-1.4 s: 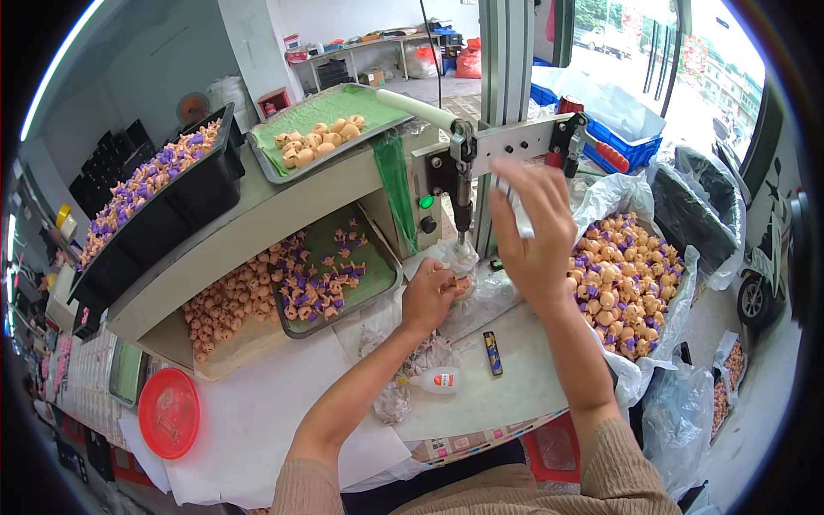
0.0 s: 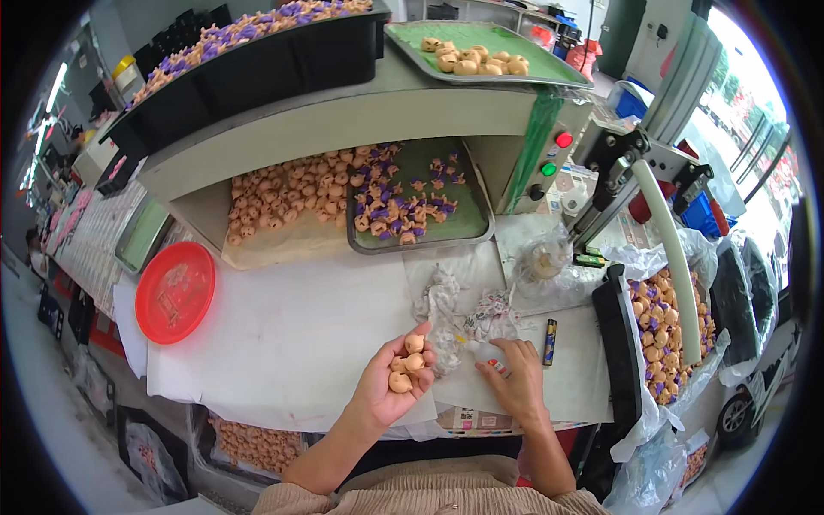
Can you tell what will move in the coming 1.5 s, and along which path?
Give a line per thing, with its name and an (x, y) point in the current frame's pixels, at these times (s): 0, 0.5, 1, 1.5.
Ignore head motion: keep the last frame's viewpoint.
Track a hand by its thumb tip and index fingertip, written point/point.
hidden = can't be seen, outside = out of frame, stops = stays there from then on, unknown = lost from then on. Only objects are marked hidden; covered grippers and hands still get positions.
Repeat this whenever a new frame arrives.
small white glue bottle with yellow tip: (492, 359) (501, 377) (491, 385) (483, 383)
handful of peach plastic doll heads: (408, 364) (408, 377) stops
left hand: (406, 337)/(425, 328) (405, 356)/(419, 348) (415, 360)/(432, 351) (409, 359)/(429, 352)
right hand: (484, 366)/(496, 343) (478, 386)/(503, 364) (468, 395)/(493, 374) (459, 391)/(483, 371)

